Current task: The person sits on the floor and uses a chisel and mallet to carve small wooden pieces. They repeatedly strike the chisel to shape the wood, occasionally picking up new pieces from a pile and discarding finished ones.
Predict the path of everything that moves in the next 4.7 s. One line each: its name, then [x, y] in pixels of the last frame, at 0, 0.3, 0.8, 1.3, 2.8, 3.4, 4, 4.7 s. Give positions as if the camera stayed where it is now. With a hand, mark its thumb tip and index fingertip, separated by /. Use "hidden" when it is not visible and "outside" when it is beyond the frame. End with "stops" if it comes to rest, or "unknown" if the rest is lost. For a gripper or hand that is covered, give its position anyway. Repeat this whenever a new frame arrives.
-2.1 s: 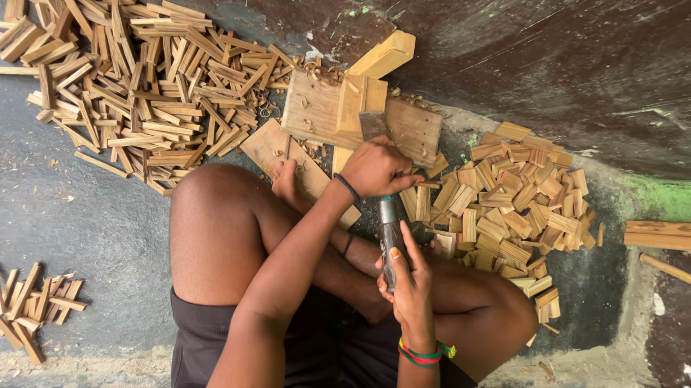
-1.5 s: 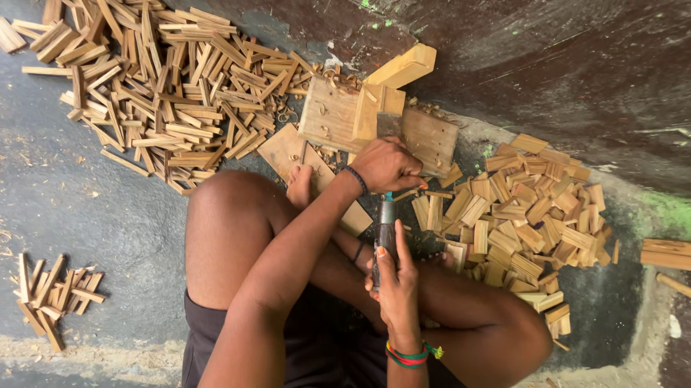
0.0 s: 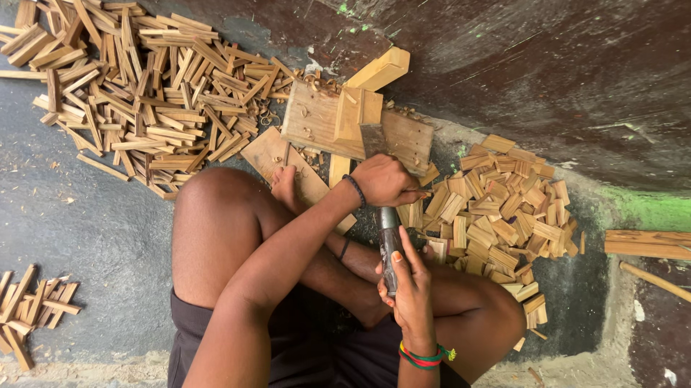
wide chisel with teal blade and dark handle: [385, 208] [386, 208] [381, 208] [372, 202] [366, 172] [381, 206] [369, 186] [360, 173]
left hand: [423, 197]/[405, 194] [423, 197]/[402, 193] [416, 190]/[400, 190] [410, 189]/[387, 185] [405, 162]/[392, 156] [425, 191]/[410, 188] [405, 164]/[388, 167] [397, 151]/[386, 151]
right hand: [395, 252]/[401, 227] [395, 252]/[401, 227] [384, 255]/[394, 226] [367, 248]/[384, 218] [354, 212]/[373, 188] [382, 250]/[391, 226] [367, 233]/[379, 205] [352, 211]/[368, 188]

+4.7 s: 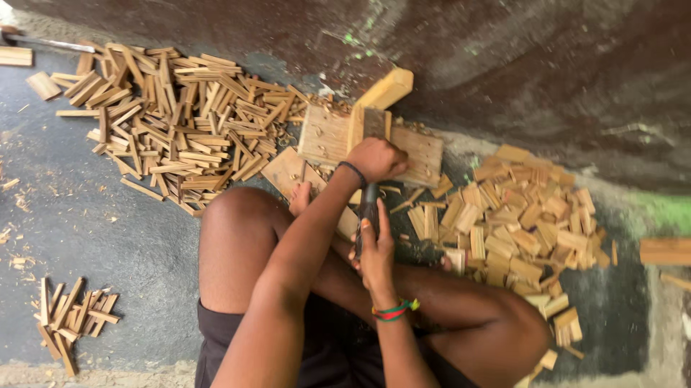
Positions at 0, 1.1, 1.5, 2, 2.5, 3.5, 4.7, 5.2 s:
wide chisel with teal blade and dark handle: [370, 186] [405, 219] [404, 218] [384, 217] [381, 215] [382, 184] [385, 213] [379, 208]
left hand: [405, 164]/[395, 165] [369, 152]/[361, 131] [376, 140]/[362, 114] [421, 204]/[406, 198] [413, 196]/[401, 192] [413, 167]/[400, 162] [417, 191]/[405, 187] [412, 185]/[393, 181]
right hand: [363, 223]/[378, 201] [400, 261]/[412, 240] [399, 260]/[412, 239] [388, 262]/[396, 238] [385, 259]/[395, 234] [384, 227]/[394, 203] [388, 257]/[399, 234] [379, 251]/[392, 229]

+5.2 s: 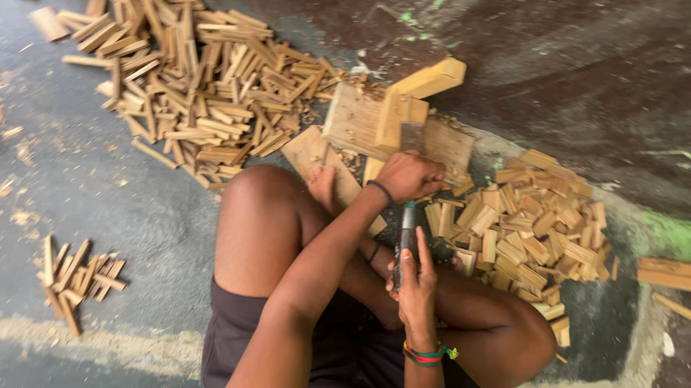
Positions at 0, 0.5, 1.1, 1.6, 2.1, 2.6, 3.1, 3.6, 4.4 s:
wide chisel with teal blade and dark handle: [409, 206] [408, 191] [409, 177] [458, 241] [439, 235] [442, 237] [438, 238] [429, 236] [427, 226]
thin wooden stick: [407, 110] [407, 110] [406, 111] [406, 112] [410, 120] [403, 154] [55, 266] [40, 280] [40, 280]
left hand: [447, 187]/[427, 180] [444, 170]/[427, 164] [441, 152]/[430, 148] [415, 137]/[397, 114] [401, 131]/[396, 125] [392, 167]/[393, 158] [60, 292]/[52, 294] [112, 245]/[82, 246] [178, 110]/[171, 99]
right hand: [405, 251]/[419, 228] [399, 234]/[415, 211] [410, 220]/[417, 198] [447, 279]/[459, 262] [429, 272]/[439, 256] [429, 271]/[441, 255] [421, 272]/[437, 255] [415, 270]/[432, 254] [405, 260]/[428, 248]

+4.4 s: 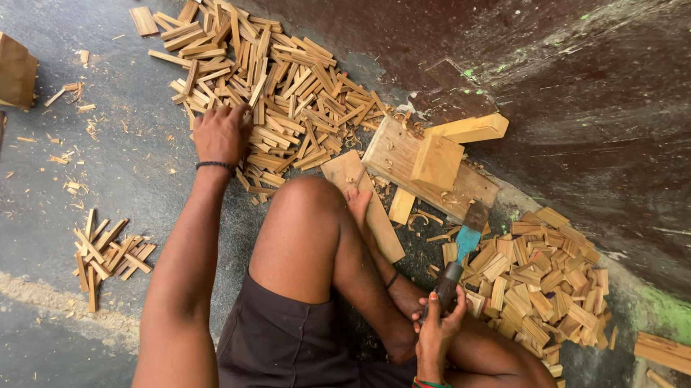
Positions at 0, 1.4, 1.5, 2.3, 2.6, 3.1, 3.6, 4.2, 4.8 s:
thin wooden stick: hidden [364, 121] [414, 137] [446, 159] [449, 160] [452, 159] [451, 157] [440, 154] [447, 154]
left hand: [249, 122]/[245, 111] [357, 140]/[370, 132] [404, 155]/[416, 150] [435, 155]/[456, 152] [438, 186]/[456, 146] [436, 189]/[454, 146] [443, 159]/[456, 159] [450, 153]/[432, 150] [465, 141]/[441, 138]

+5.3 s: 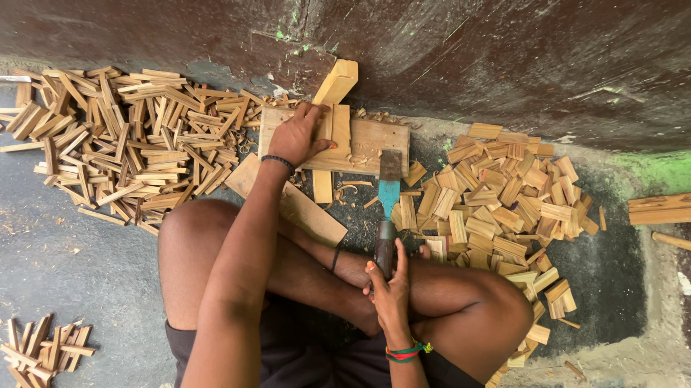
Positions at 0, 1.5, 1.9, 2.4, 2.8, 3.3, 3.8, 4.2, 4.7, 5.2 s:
wide chisel with teal blade and dark handle: [388, 222] [356, 226] [353, 223] [346, 217] [341, 181] [340, 182] [357, 224] [357, 224] [356, 220] [349, 217]
left hand: [335, 147]/[324, 110] [392, 222]/[372, 217] [392, 216]/[365, 211] [386, 199]/[362, 202] [383, 173]/[365, 179] [381, 161]/[361, 158] [400, 214]/[377, 210] [396, 212]/[377, 209] [394, 205]/[368, 206] [386, 198]/[363, 198]
right hand: [368, 264]/[396, 240] [359, 272]/[369, 246] [364, 266]/[368, 243] [348, 263]/[360, 237] [341, 224]/[352, 200] [335, 226]/[354, 198] [355, 278]/[375, 246] [356, 278]/[373, 247] [360, 271]/[373, 242] [342, 265]/[362, 237]

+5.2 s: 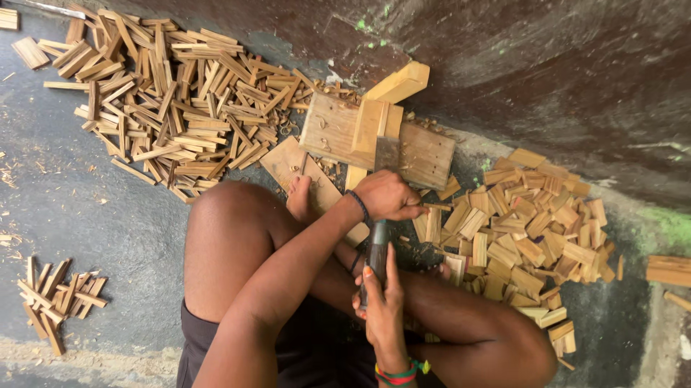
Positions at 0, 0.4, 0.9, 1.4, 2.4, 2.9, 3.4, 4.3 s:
wide chisel with teal blade and dark handle: [381, 222] [379, 212] [388, 186] [398, 188] [387, 195] [384, 178] [406, 202] [401, 222]
left hand: [425, 211]/[400, 206] [423, 201]/[396, 197] [431, 175]/[410, 171] [448, 180]/[425, 172] [432, 173]/[402, 173] [429, 164]/[411, 160] [385, 152]/[380, 136] [374, 143]/[368, 123]
right hand: [366, 271]/[389, 244] [363, 259]/[385, 232] [374, 226]/[395, 202] [394, 234]/[407, 210] [377, 243]/[397, 216] [366, 221]/[390, 198] [402, 247]/[410, 224] [398, 265]/[385, 257]

